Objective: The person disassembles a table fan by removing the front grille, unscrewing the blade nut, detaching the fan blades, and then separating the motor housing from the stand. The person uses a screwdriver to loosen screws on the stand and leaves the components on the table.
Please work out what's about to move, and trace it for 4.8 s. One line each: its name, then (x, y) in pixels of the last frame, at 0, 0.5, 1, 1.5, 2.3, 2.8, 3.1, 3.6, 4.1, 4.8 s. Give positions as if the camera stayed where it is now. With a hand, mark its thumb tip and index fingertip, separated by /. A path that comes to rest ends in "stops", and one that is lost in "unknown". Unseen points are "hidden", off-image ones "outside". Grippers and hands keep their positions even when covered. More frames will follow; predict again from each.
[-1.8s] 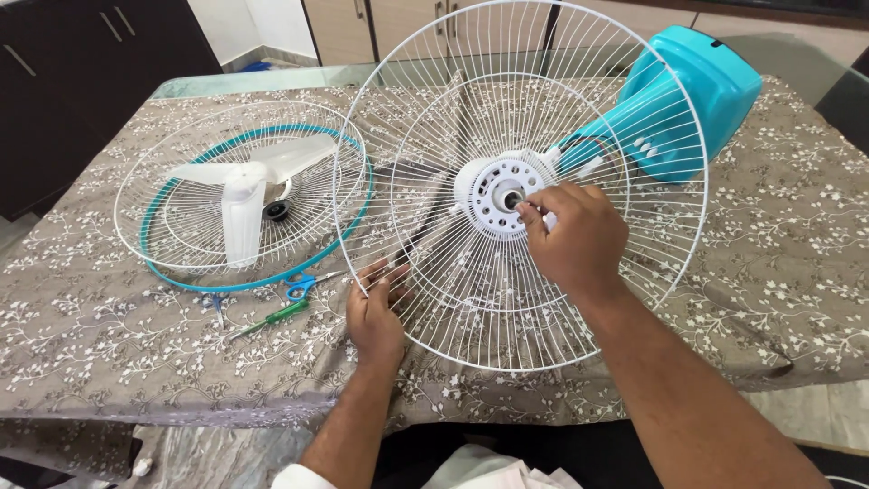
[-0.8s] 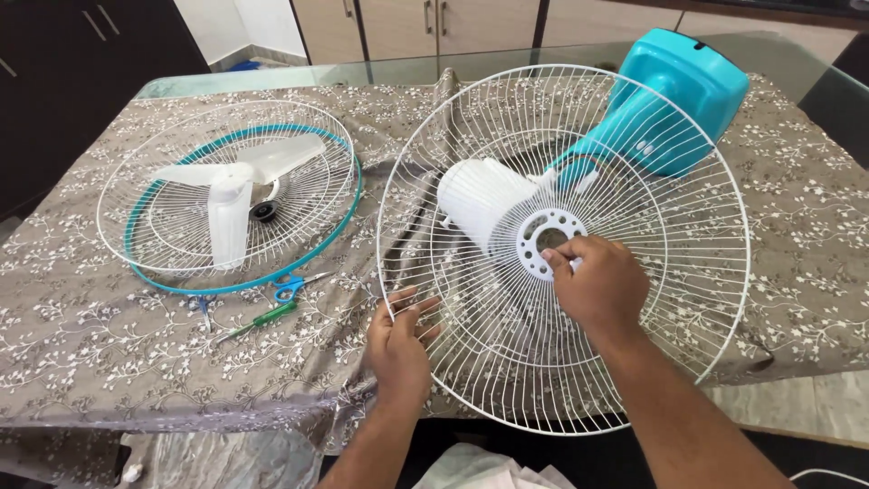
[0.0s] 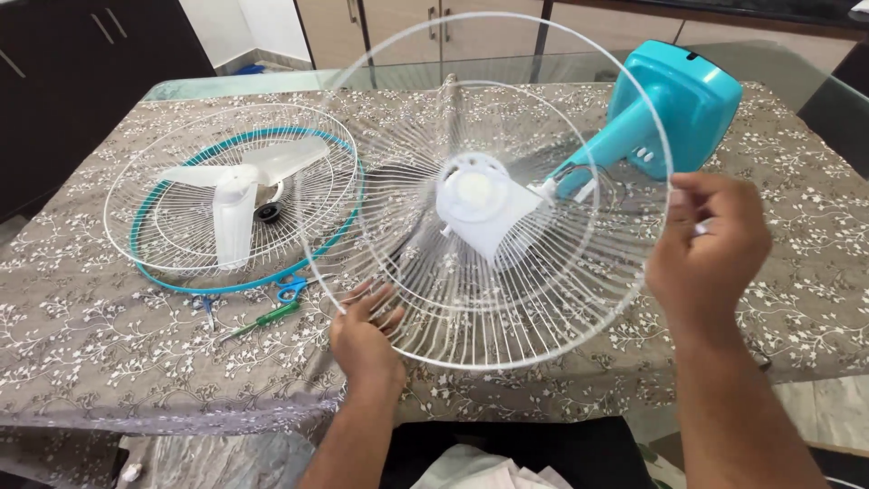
white wire rear grille with perforated hub: (475, 187) (429, 166) (445, 162) (453, 162) (447, 162) (464, 140) (404, 147) (277, 191) (260, 196) (260, 196)
white wire front grille with fan blades: (236, 189) (236, 189) (236, 189) (230, 187) (221, 176) (157, 154) (151, 127) (248, 177) (236, 189) (240, 186)
white plastic ring nut: (702, 227) (539, 314) (544, 308) (546, 305) (540, 295) (508, 287) (451, 282) (384, 270) (386, 278) (390, 289)
left hand: (365, 298)/(364, 284) (343, 296)/(341, 280) (235, 252)/(247, 264) (220, 243)/(215, 262) (197, 236)/(204, 243) (138, 235)/(147, 249) (122, 227)/(124, 237) (191, 260)/(202, 266) (203, 255)/(191, 267) (206, 278)/(162, 297)
right hand: (673, 195)/(676, 194) (522, 263)/(507, 259) (535, 275)/(517, 253) (539, 272)/(525, 252) (533, 260)/(514, 250) (500, 242)/(489, 249) (441, 236)/(437, 243) (352, 220)/(362, 232) (334, 297)/(339, 283) (383, 262)/(367, 262)

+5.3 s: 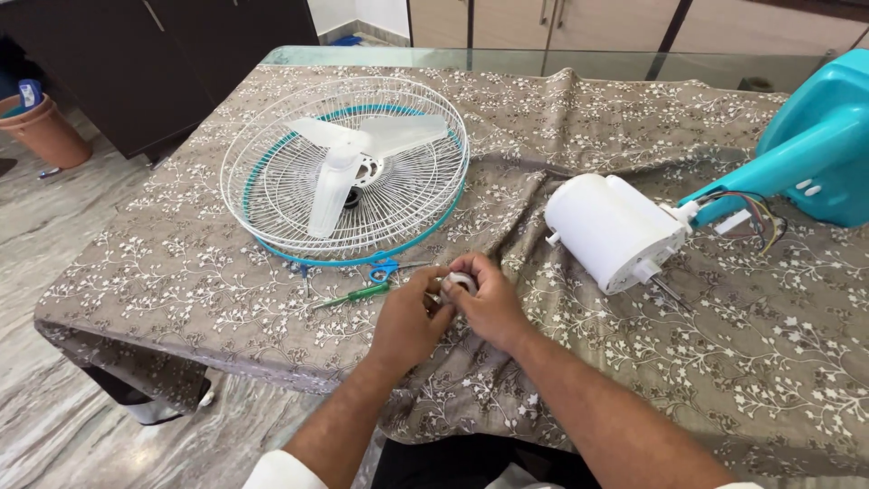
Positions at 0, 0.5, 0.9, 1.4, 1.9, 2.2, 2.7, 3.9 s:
white plastic ring nut: (458, 284) (360, 260) (347, 275) stops
turquoise fan stand with white motor: (769, 171) (769, 171) (769, 171) (769, 171) (769, 171) (769, 171) (776, 158) (760, 221)
small white wing knob: (732, 221) (732, 221) (732, 221) (732, 221) (732, 221) (732, 221) (748, 203) (687, 252)
left hand: (457, 306)/(449, 269) (353, 261)/(344, 250) (346, 273)/(325, 253) (489, 281)/(486, 272) (569, 262)/(574, 274) (542, 232)/(551, 250) (552, 216)/(573, 240) (493, 194)/(516, 212)
right hand: (447, 284)/(451, 270) (442, 289)/(447, 280) (438, 291)/(446, 278) (561, 225)/(581, 212) (796, 221)/(803, 232) (829, 215)/(779, 219) (813, 173)/(737, 170) (714, 237)/(712, 223)

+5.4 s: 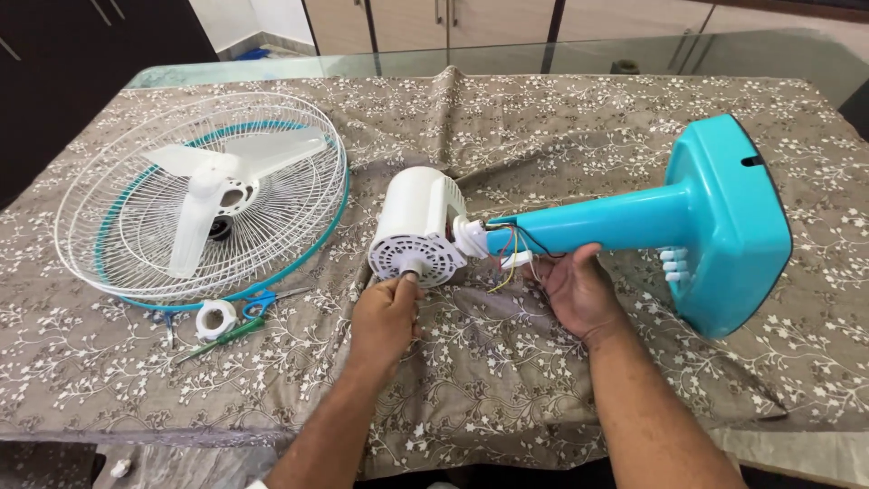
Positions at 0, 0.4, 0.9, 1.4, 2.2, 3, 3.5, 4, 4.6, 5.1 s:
left hand: (411, 279)/(425, 301) (414, 272)/(388, 259) (485, 271)/(476, 211) (475, 269)/(474, 211) (468, 257)/(471, 213) (463, 256)/(476, 216) (470, 269)/(475, 218) (474, 272)/(478, 216) stops
right hand: (594, 246)/(542, 227) (593, 242)/(547, 234) (582, 239)/(547, 241) (542, 246)/(535, 278) (517, 268)/(526, 269) (518, 264)/(532, 263) (526, 248)/(509, 263) (518, 267)/(530, 268) (527, 251)/(516, 268) (521, 260)/(520, 272)

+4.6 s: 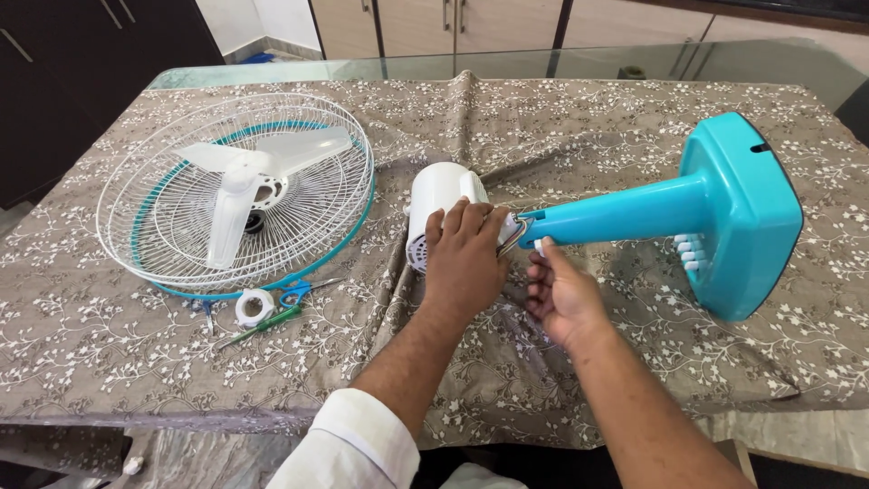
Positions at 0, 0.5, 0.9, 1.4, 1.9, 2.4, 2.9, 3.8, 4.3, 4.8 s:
right hand: (546, 242)/(536, 258) (541, 249)/(540, 262) (545, 241)/(543, 259) (550, 266)/(555, 251) (560, 246)/(536, 271) (529, 254)/(540, 263) (534, 273)/(544, 266) (546, 268)/(552, 257) (547, 249)/(527, 269) (538, 262)/(548, 259)

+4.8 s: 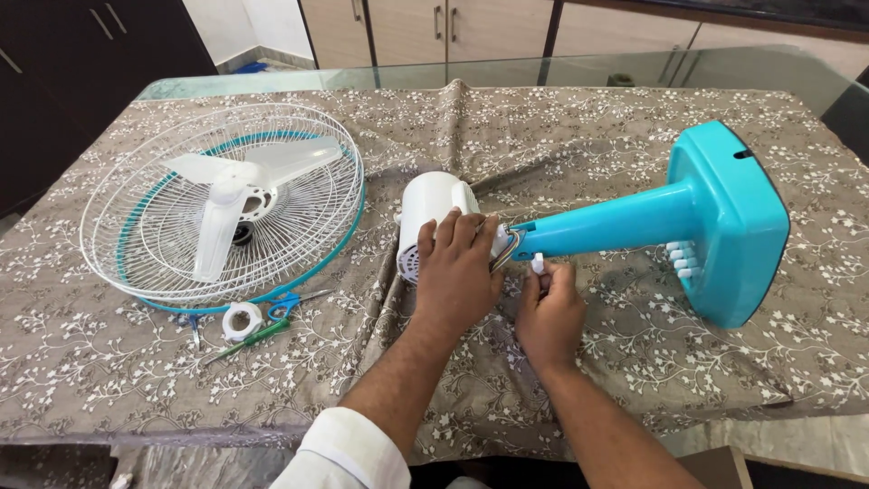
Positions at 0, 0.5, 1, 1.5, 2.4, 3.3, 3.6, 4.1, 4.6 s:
right hand: (530, 272)/(540, 269) (542, 281)/(532, 256) (535, 287)/(525, 266) (528, 270)/(553, 264) (518, 276)/(547, 268) (529, 268)/(543, 268) (553, 271)/(548, 274) (527, 258)/(516, 269) (543, 276)/(547, 276)

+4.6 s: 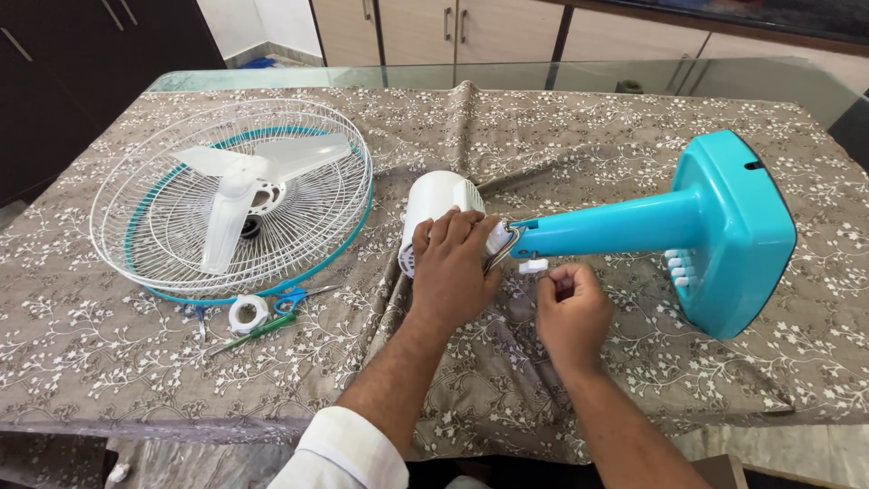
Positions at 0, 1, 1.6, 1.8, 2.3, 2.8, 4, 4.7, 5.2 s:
turquoise fan stand with white motor: (604, 227) (602, 226) (603, 231) (609, 238) (606, 247) stops
small white wing knob: (534, 266) (528, 295) (523, 302) (521, 302) (518, 302) (488, 309) (304, 304) stops
green-handled screwdriver: (255, 333) (255, 333) (255, 333) (255, 333) (255, 333) (255, 333) (278, 327) (480, 322) (611, 301)
left hand: (495, 271)/(493, 216) (494, 271)/(492, 215) (489, 268)/(488, 231) (494, 288)/(503, 252) (499, 290)/(511, 266) (475, 315)/(476, 305) (288, 333)/(278, 302) (467, 322)/(467, 299) (445, 285)/(426, 276)
right hand: (547, 277)/(552, 277) (513, 298)/(521, 295) (507, 304)/(518, 289) (507, 304)/(519, 289) (512, 307)/(514, 286) (497, 313)/(517, 291) (514, 303)/(507, 309) (499, 339)/(516, 298) (608, 289)/(587, 301)

